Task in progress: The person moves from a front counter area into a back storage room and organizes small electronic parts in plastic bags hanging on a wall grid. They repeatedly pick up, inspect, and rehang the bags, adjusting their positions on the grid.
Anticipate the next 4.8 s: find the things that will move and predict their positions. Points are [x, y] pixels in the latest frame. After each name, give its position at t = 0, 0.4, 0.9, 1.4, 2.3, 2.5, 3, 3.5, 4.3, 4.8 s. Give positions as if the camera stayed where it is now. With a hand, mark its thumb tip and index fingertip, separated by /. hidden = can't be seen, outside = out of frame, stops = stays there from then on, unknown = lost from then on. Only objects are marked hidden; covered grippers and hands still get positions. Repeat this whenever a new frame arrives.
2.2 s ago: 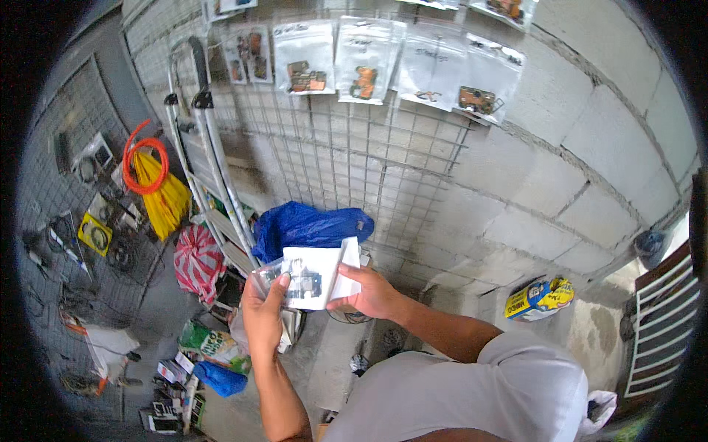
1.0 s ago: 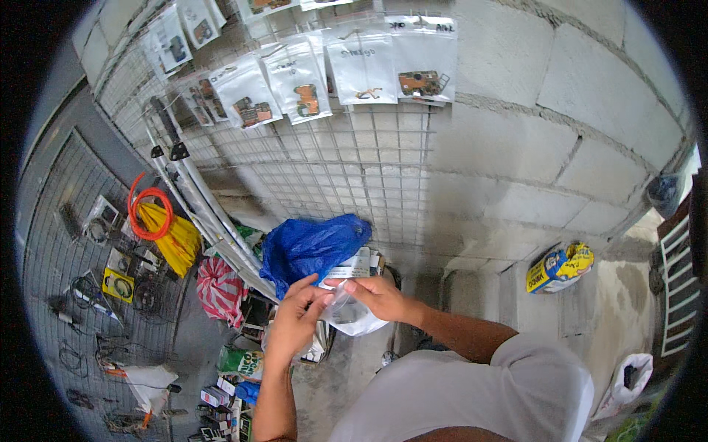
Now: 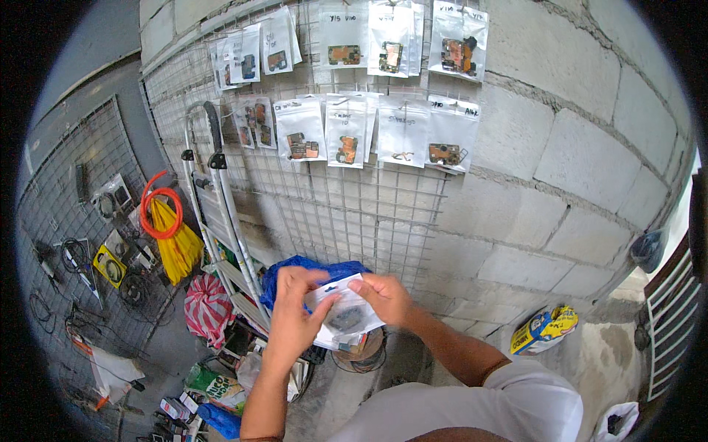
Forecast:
white zip bag with blue circuit board: [346, 309] [340, 295] [336, 279] [332, 248] [337, 255] [351, 239] [333, 199] [278, 193] [273, 85] [322, 25]
left hand: [338, 295]/[328, 289] [330, 293]/[324, 288] [314, 274]/[311, 270] [301, 241]/[306, 234] [321, 262]/[315, 242] [334, 252]/[326, 220] [317, 210]/[306, 175] [249, 202]/[246, 171] [238, 86]/[254, 56] [292, 16]/[310, 1]
right hand: [352, 288]/[347, 295] [345, 289]/[342, 284] [340, 261]/[337, 260] [343, 220]/[327, 226] [349, 240]/[335, 238] [374, 219]/[360, 216] [443, 249]/[416, 258] [402, 285]/[384, 300] [404, 279]/[381, 297] [432, 276]/[409, 292]

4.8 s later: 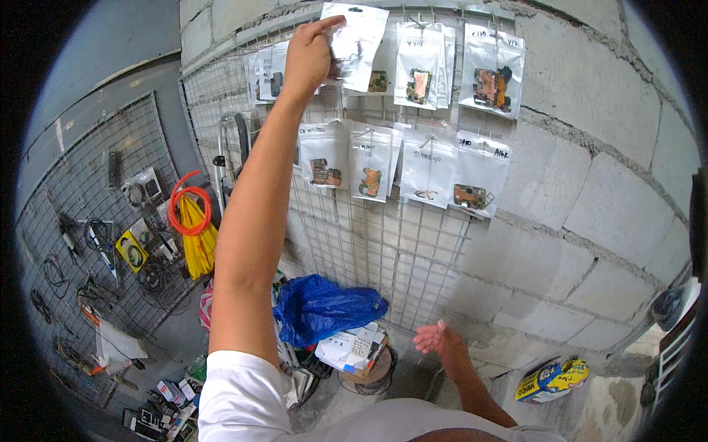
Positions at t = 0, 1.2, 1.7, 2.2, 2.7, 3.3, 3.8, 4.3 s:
white zip bag with blue circuit board: [354, 46] hidden hidden [373, 65] stops
labeled zip bag with copper and black parts: [324, 156] [324, 156] [324, 156] [324, 156] [324, 156] [324, 154] [337, 141] [353, 136]
right hand: [442, 322]/[417, 332] [461, 326]/[438, 336] [442, 307]/[427, 320] [451, 317]/[435, 319] [385, 298]/[384, 294] [313, 183]/[307, 160] [336, 181]/[324, 160] [339, 163]/[346, 150]

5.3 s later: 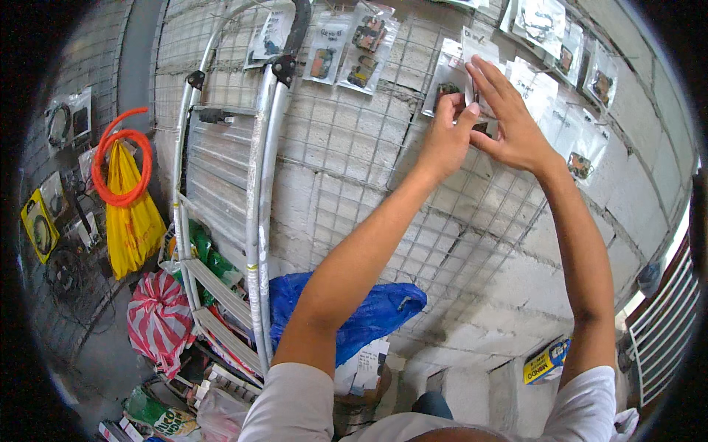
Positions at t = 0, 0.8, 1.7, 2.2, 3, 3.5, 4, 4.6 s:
left hand: [471, 105]/[466, 99] outside outside outside outside outside [474, 12]/outside [467, 10]/outside
right hand: [472, 124]/[467, 70] [428, 107]/[432, 74] unknown

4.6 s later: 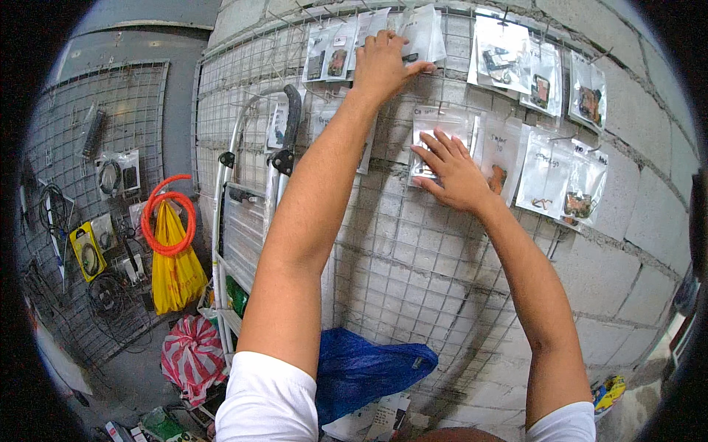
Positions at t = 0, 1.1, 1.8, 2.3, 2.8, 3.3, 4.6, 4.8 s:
left hand: [433, 72]/[404, 40] [407, 54]/[386, 28] [423, 77]/[394, 33] [431, 73]/[394, 33] [419, 67]/[390, 32] [431, 69]/[392, 30] [411, 59]/[400, 42] [406, 53]/[398, 43]

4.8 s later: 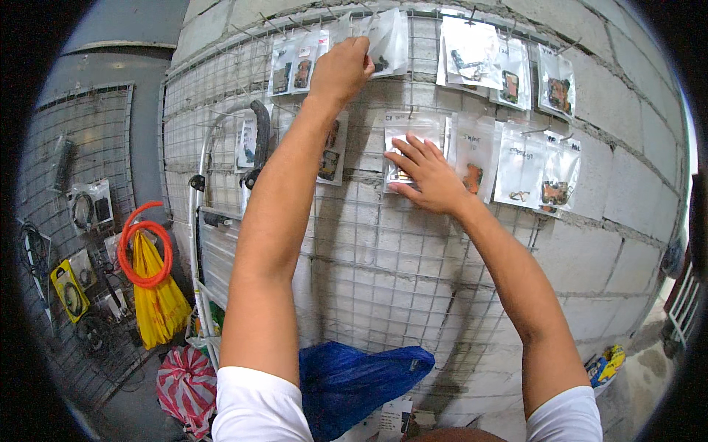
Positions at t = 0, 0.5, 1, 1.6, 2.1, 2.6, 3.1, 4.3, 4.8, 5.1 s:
zip bag labeled C51: [383, 44] [379, 44] [376, 45] [381, 45] [388, 45] [387, 43] [386, 38] [378, 38] [362, 54] [362, 54]
labeled zip bag with dark part: [341, 29] hidden hidden hidden hidden hidden hidden [344, 32] [336, 49] [328, 60]
left hand: [371, 59]/[363, 49] [358, 46]/[349, 41] [359, 55]/[348, 39] [389, 72]/[359, 45] [368, 55]/[361, 43] [364, 49]/[359, 34] [406, 65]/[354, 39] [379, 65]/[381, 52] [320, 49]/[331, 53] [331, 60]/[303, 42]

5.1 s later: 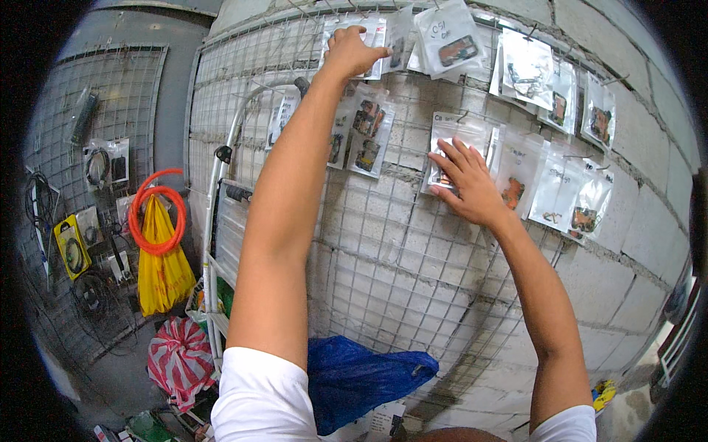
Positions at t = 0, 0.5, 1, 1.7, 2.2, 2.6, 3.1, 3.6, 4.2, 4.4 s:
labeled zip bag with orange part: [368, 42] [355, 35] [341, 52] stops
labeled zip bag with teal part: [280, 119] [280, 119] [280, 119] [280, 119] [280, 119] [290, 116] [279, 129] [261, 135] [259, 116] [259, 116]
left hand: [387, 51]/[359, 29] [362, 53]/[349, 38] [351, 47]/[350, 44] [381, 142]/[352, 120] [365, 156]/[347, 143] [287, 134]/[272, 123] [283, 126]/[282, 119] [269, 127]/[270, 119] [302, 95]/[299, 80] [403, 66]/[386, 43]

